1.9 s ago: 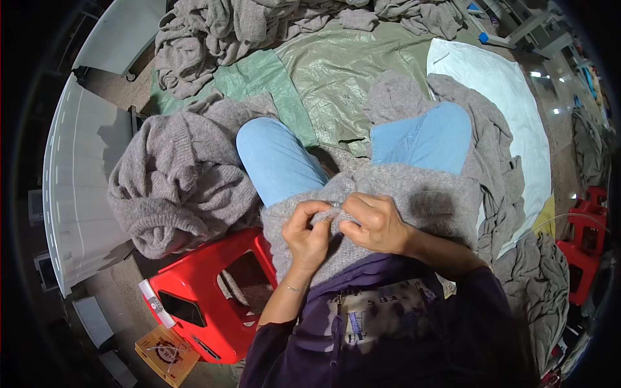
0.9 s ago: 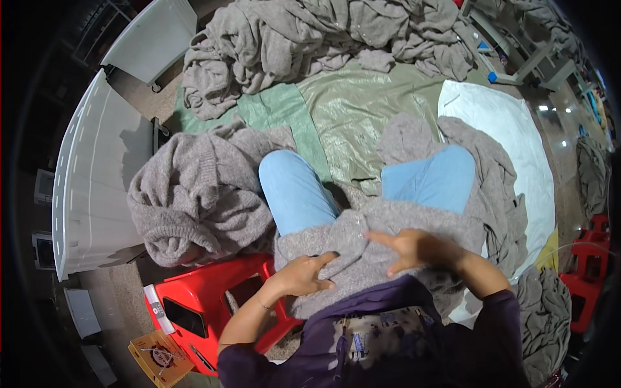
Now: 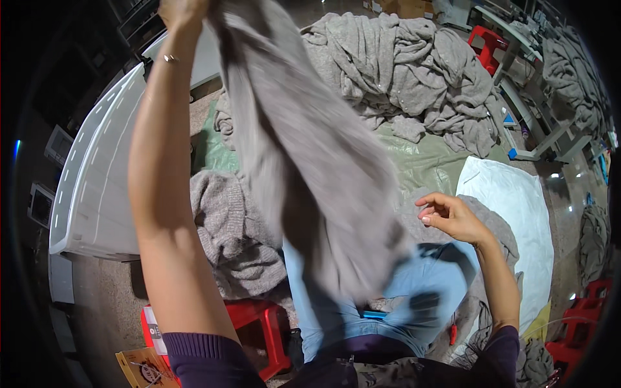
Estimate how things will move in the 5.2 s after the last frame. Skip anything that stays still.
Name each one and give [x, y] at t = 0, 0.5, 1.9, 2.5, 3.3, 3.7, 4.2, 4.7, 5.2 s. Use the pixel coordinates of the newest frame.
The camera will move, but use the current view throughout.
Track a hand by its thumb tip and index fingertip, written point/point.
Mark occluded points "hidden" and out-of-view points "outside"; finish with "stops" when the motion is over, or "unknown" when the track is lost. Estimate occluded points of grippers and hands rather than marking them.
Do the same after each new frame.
gray knit cardigan: [315, 160] [279, 173] stops
gray knit cardigan: [228, 233] [228, 233] [326, 272] [336, 265] [333, 293] [322, 265] [323, 314] [330, 277] [324, 291]
left hand: outside [243, 149]/[240, 131] [307, 313]/[296, 302] [239, 252]/[226, 240] [365, 334]/[366, 330] [275, 268]/[257, 260] [385, 348]/[395, 338] [268, 313]/[267, 306] [299, 327]/[291, 315]
right hand: [424, 220]/[418, 206] [397, 276]/[398, 277] [412, 266]/[410, 261] [413, 254]/[410, 244] [383, 317]/[368, 278] [380, 300]/[372, 280] [379, 316]/[373, 283] [388, 280]/[390, 262] [316, 344]/[311, 332]

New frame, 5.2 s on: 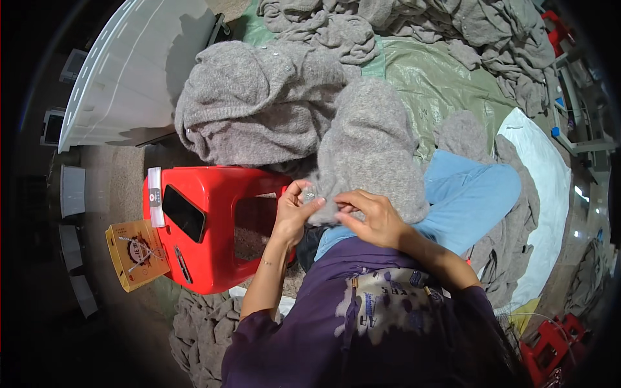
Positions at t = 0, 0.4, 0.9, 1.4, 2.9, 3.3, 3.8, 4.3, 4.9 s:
gray knit cardigan: [369, 155] [372, 146] [388, 149] [382, 144] [440, 210] [387, 217] [390, 225] stops
left hand: [324, 200]/[318, 185] [372, 206]/[369, 176] [353, 159]/[363, 145] [304, 128]/[310, 127] [432, 49]/[425, 34] [382, 171]/[377, 157] [374, 174]/[380, 166] [380, 163]/[382, 161] [388, 167]/[391, 168]
right hand: [342, 220]/[340, 203] [371, 197]/[374, 180] [447, 212]/[446, 198] [467, 238]/[470, 218] unknown

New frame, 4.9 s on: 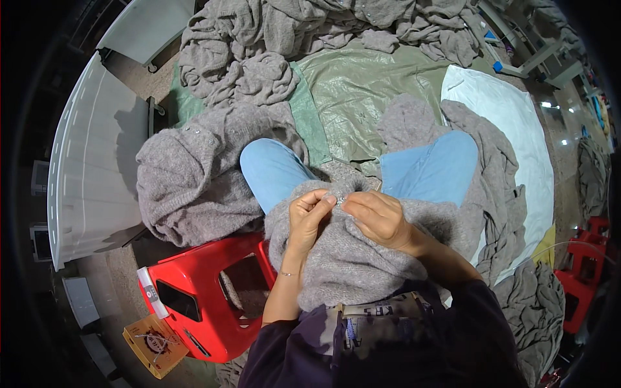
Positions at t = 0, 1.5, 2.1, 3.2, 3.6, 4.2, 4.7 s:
gray knit cardigan: [354, 252] [356, 249] [355, 238] [356, 245] [359, 246] [362, 230] [359, 245]
left hand: [331, 196]/[335, 195] [332, 204]/[333, 201] [298, 200]/[303, 188] [340, 204]/[338, 197] [325, 193]/[326, 187] [304, 183]/[311, 184] [336, 193]/[338, 192]
right hand: [356, 209]/[348, 203] [354, 212]/[354, 203] [376, 190]/[366, 175] [349, 202]/[352, 197] [349, 202]/[349, 194] [407, 190]/[399, 174] [369, 211]/[354, 199]

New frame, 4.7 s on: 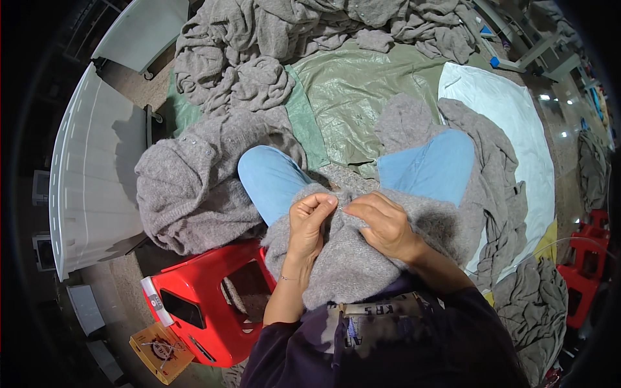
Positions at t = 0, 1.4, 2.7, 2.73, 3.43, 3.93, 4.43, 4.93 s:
gray knit cardigan: [357, 252] [354, 252] [357, 235] [357, 235] [357, 244] [357, 244] [359, 245] [357, 235]
left hand: [333, 201]/[334, 200] [331, 212]/[337, 201] [288, 184]/[293, 189] [286, 183]/[293, 187] [311, 194]/[319, 199] [340, 201]/[343, 189] [332, 199]/[334, 195] [295, 195]/[300, 200]
right hand: [366, 218]/[350, 207] [377, 205]/[363, 191] [387, 179]/[382, 168] [387, 180]/[381, 168] [354, 204]/[347, 191] [361, 205]/[350, 195] [359, 203]/[352, 198] [392, 182]/[383, 164]

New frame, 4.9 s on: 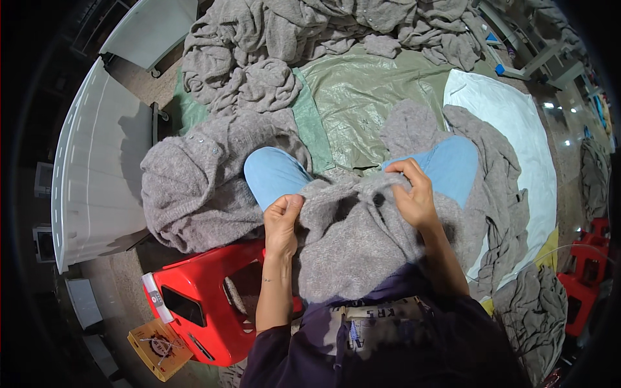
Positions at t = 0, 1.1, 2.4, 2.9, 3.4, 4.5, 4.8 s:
gray knit cardigan: [361, 238] [364, 249] [363, 251] [364, 247] [360, 250] [361, 240] [361, 238]
left hand: [301, 196]/[305, 202] [332, 204]/[329, 197] [339, 206]/[340, 205] [343, 215]/[337, 208] [334, 218]/[337, 211] [347, 207]/[349, 203] [344, 203]/[341, 196]
right hand: [396, 186]/[389, 168] [343, 213]/[345, 210] [357, 216]/[354, 212] [362, 217]/[352, 204] [353, 221]/[354, 212] [357, 213]/[356, 205] [351, 201]/[355, 204]

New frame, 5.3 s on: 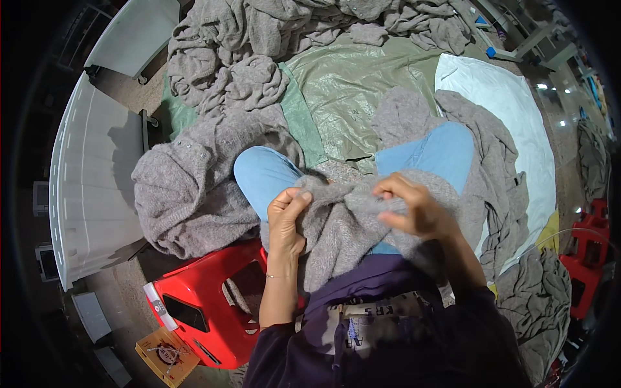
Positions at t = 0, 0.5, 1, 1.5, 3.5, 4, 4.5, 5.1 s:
gray knit cardigan: [354, 223] [362, 218] [366, 216] [357, 234] [390, 73] hidden hidden hidden
left hand: [308, 195]/[307, 193] [293, 191]/[302, 190] [310, 192]/[314, 192] [337, 200]/[337, 195] [242, 178]/[242, 174] [250, 196]/[250, 194] [253, 200]/[253, 198] [226, 169]/[224, 155]
right hand: [382, 213]/[378, 197] [418, 200]/[413, 180] [401, 205]/[396, 191] [362, 211]/[351, 204] unknown

